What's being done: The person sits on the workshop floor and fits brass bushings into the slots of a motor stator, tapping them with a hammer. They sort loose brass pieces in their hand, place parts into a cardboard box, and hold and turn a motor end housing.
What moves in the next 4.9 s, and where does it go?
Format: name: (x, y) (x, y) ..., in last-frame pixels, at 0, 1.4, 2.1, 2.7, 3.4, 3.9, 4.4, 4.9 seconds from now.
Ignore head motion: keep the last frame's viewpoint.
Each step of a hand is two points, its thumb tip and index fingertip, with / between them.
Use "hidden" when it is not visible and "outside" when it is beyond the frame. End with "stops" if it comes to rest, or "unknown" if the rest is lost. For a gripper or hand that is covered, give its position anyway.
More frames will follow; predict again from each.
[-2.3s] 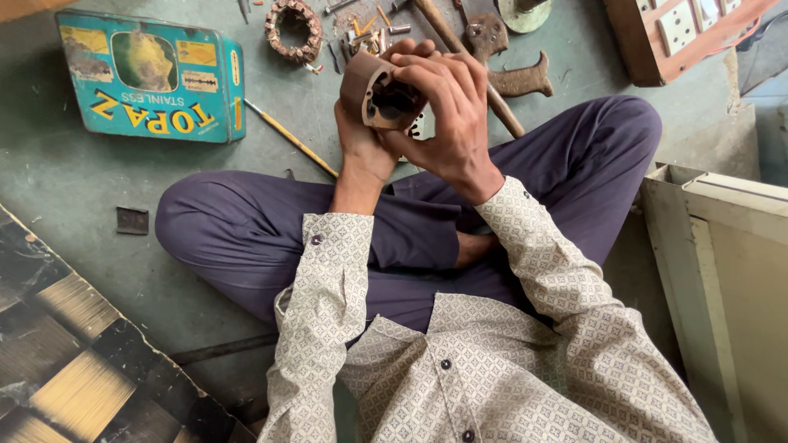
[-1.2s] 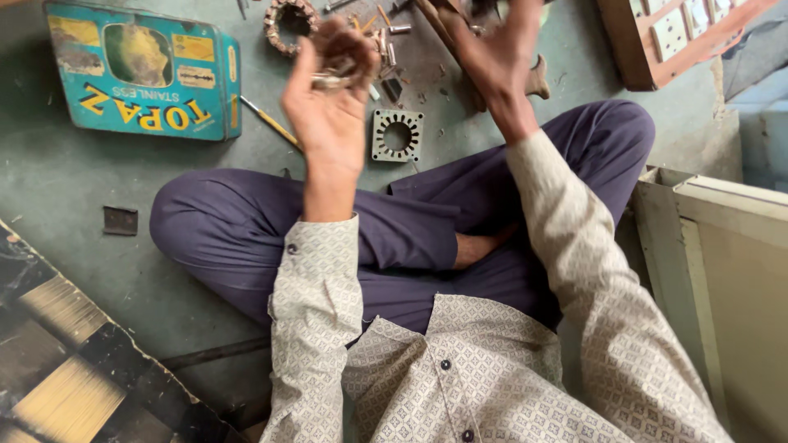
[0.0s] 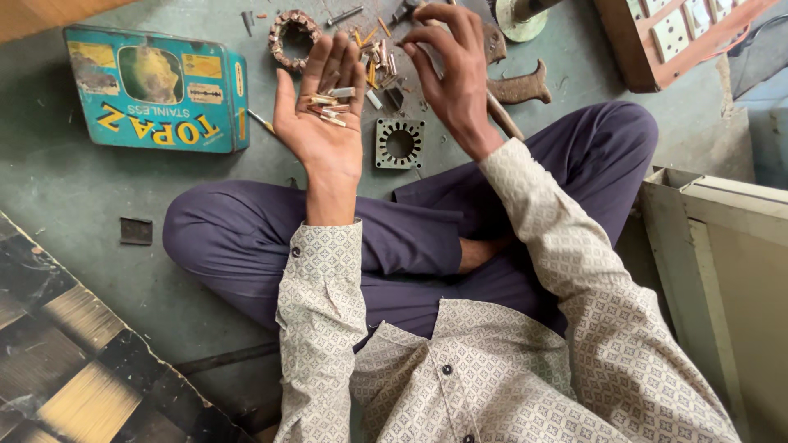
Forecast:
handful of small brass and white pieces: (330, 106) (298, 134) (366, 122) (350, 121) (362, 124) (361, 121) (308, 130) (310, 135)
left hand: (280, 68)/(325, 40) (241, 98)/(277, 81) (334, 86)/(373, 53) (316, 81)/(344, 30) (332, 85)/(366, 40) (326, 82)/(363, 40) (263, 97)/(282, 59) (266, 106)/(285, 74)
right hand: (408, 49)/(411, 40) (392, 69)/(389, 57) (419, 64)/(411, 53) (412, 75)/(417, 55) (404, 83)/(398, 71) (421, 76)/(405, 80) (427, 57)/(422, 45) (398, 96)/(402, 67)

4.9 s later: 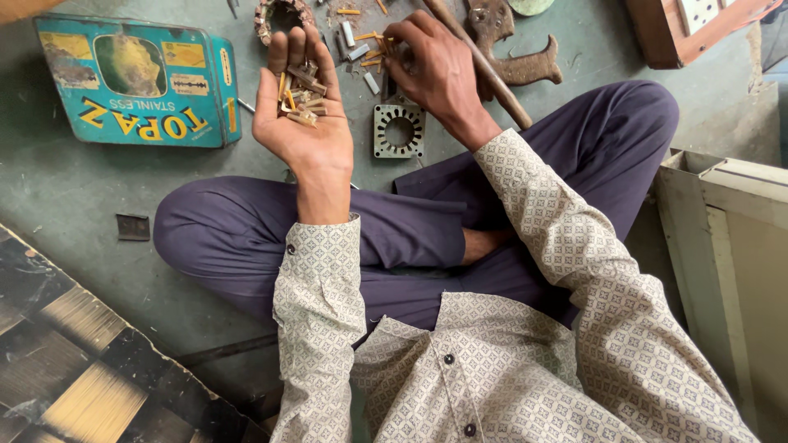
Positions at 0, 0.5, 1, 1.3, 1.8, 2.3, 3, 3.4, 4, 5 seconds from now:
handful of small brass and white pieces: (302, 96) (296, 87) (300, 78) (298, 65) (292, 59) (287, 65) (277, 61) (302, 72) (275, 90) (276, 88)
left hand: (260, 68)/(276, 36) (256, 59)/(278, 31) (257, 51)/(276, 18) (252, 40)/(273, 1) (235, 28)/outside (225, 27)/(251, 0) (204, 18)/outside (238, 24)/outside (215, 54)/(244, 53) (215, 59)/(239, 33)
right hand: (385, 58)/(388, 29) (364, 28)/outside (366, 50)/(368, 22) (368, 39)/(372, 23) (342, 22)/(342, 3) (381, 40)/(375, 26) (372, 7)/outside (334, 59)/(320, 25) (408, 63)/(408, 48) (401, 38)/outside

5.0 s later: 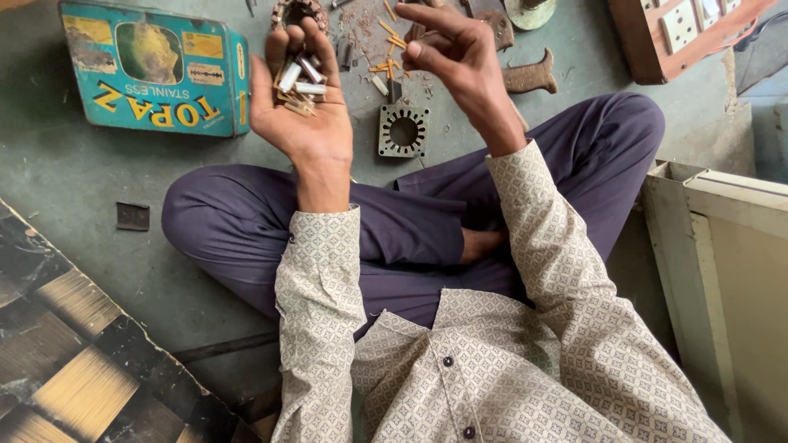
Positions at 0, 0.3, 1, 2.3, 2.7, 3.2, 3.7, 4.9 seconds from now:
handful of small brass and white pieces: (300, 85) (316, 86) (401, 104) hidden hidden hidden hidden (359, 86)
left hand: (250, 57)/(275, 36) (272, 54)/(301, 39) (393, 46)/(402, 95) (384, 53)/(400, 82) (385, 41)/(399, 56) (392, 47)/(391, 72) (363, 39)/(366, 77) (384, 48)/(389, 76)
right hand: (409, 49)/(405, 5) (412, 46)/(417, 22) (436, 28)/(429, 38) (404, 58)/(394, 34) (401, 71)/(399, 55) (404, 70)/(400, 63) (390, 79)/(388, 60) (405, 60)/(410, 57)

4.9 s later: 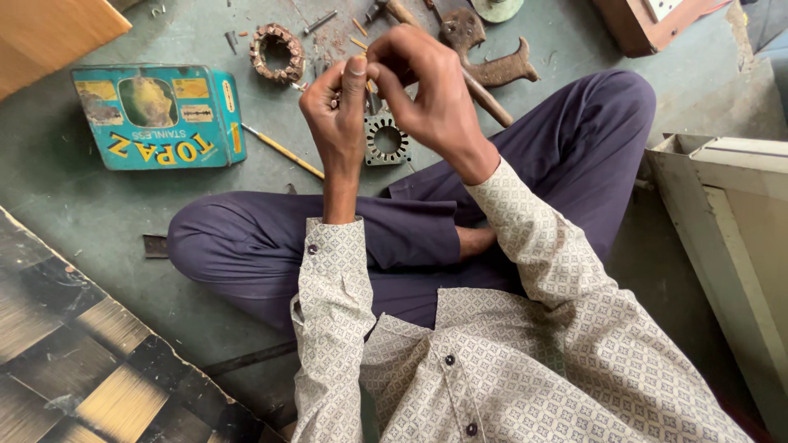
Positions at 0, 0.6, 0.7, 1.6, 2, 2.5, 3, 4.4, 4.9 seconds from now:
handful of small brass and white pieces: (335, 101) hidden hidden (350, 117) (350, 124) (343, 109) (342, 103) (486, 82) (624, 78)
left hand: (352, 57)/(366, 85) (354, 66)/(368, 103) (353, 67)/(365, 104) (332, 66)/(350, 122) (328, 74)/(355, 114) (308, 66)/(344, 106) (305, 76)/(341, 65) (262, 77)/(293, 69) (319, 71)/(326, 67)
right hand: (374, 67)/(380, 63) (380, 68)/(375, 83) (381, 68)/(370, 80) (359, 75)/(362, 76) (354, 78)/(360, 71) (354, 82)/(349, 59) (419, 55)/(374, 46) (506, 34)/(493, 58) (665, 29)/(639, 69)

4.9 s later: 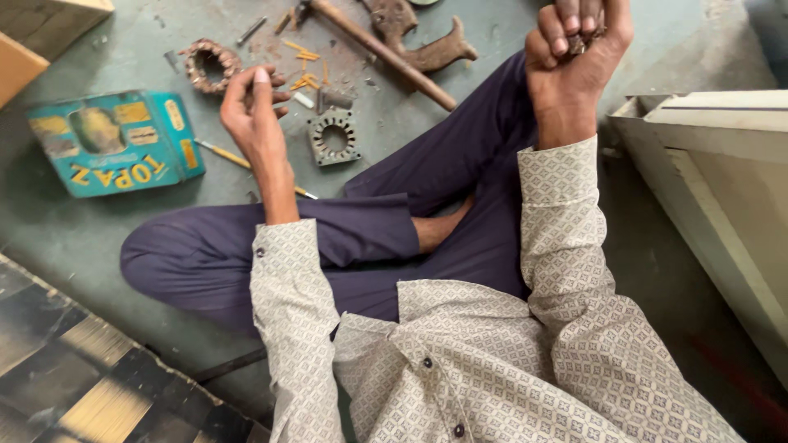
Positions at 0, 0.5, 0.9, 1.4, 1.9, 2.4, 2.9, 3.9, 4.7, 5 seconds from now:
handful of small brass and white pieces: (581, 41) (584, 54) (581, 64) (604, 63) (588, 44) (541, 53) (537, 52) (418, 115) (425, 96) (428, 102)
small white sleeve: hidden hidden hidden hidden (580, 20) (538, 65) (529, 67) (382, 74) (382, 77) (289, 58)
left hand: (260, 74)/(268, 70) (469, 31)/outside outside outside (563, 25)/(555, 12) (394, 21)/outside (338, 3)/outside (369, 72)/(367, 59) (361, 68)/(368, 60) (269, 59)/(277, 47)
right hand: outside/(594, 28) outside/(599, 39) (637, 1)/(593, 51) outside/(611, 56) outside/(611, 22) outside/(555, 23) outside/(547, 26) (401, 73)/(386, 96) (390, 89)/(394, 113) (395, 99)/(395, 121)

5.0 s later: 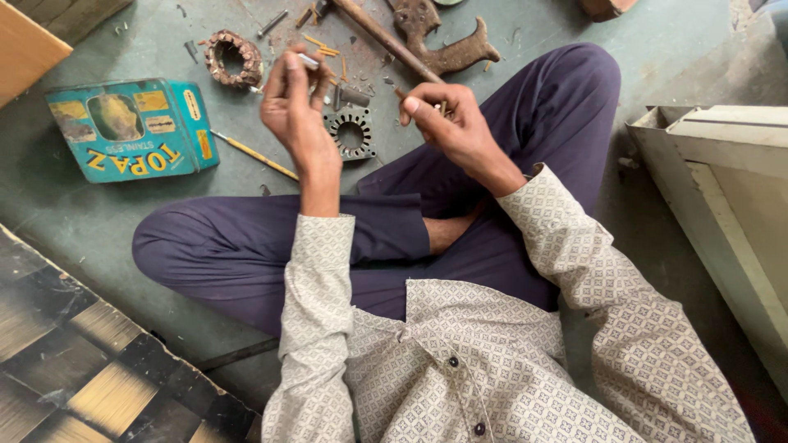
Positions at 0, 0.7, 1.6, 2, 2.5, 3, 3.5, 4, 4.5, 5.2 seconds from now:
handful of small brass and white pieces: (442, 111) (451, 106) (455, 103) (451, 105) (453, 107) (459, 98) (447, 119) (450, 110) (472, 93) (432, 86)
left hand: (289, 61)/(297, 50) (406, 86)/(398, 67) (402, 87)/(406, 67) (399, 86)/(402, 75) (390, 82)/(406, 76) (383, 80)/(400, 80) (430, 105)/(429, 97) (380, 70)/(395, 63) (195, 84)/(212, 64) outside
right hand: (410, 106)/(408, 127) (414, 95)/(406, 98) (427, 89)/(412, 108) (428, 90)/(406, 113) (416, 96)/(406, 109) (431, 75)/(423, 102) (449, 58)/(427, 92) (463, 50)/(428, 76) (489, 46)/(461, 53) (435, 50)/(417, 58)

